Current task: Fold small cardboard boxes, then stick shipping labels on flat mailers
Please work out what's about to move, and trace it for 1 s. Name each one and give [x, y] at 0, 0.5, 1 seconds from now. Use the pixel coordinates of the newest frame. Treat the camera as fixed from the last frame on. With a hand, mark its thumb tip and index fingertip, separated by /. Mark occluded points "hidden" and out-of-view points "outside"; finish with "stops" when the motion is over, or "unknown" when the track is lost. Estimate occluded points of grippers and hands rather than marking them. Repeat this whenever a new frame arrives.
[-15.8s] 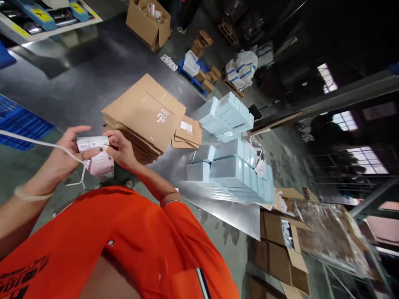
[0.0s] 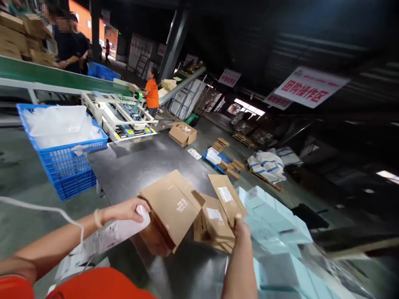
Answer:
left hand: [142, 220]/[148, 215] [137, 202]/[137, 194] [133, 211]/[134, 204]

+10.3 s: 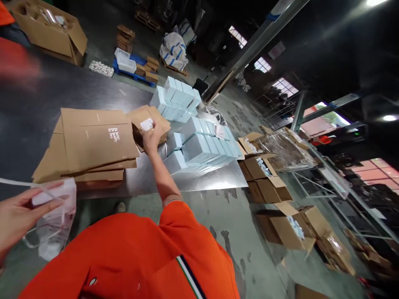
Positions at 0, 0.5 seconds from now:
flat brown cardboard mailer: [150, 125] [137, 130]
right hand: [136, 134]/[137, 131] [50, 209]/[55, 193]

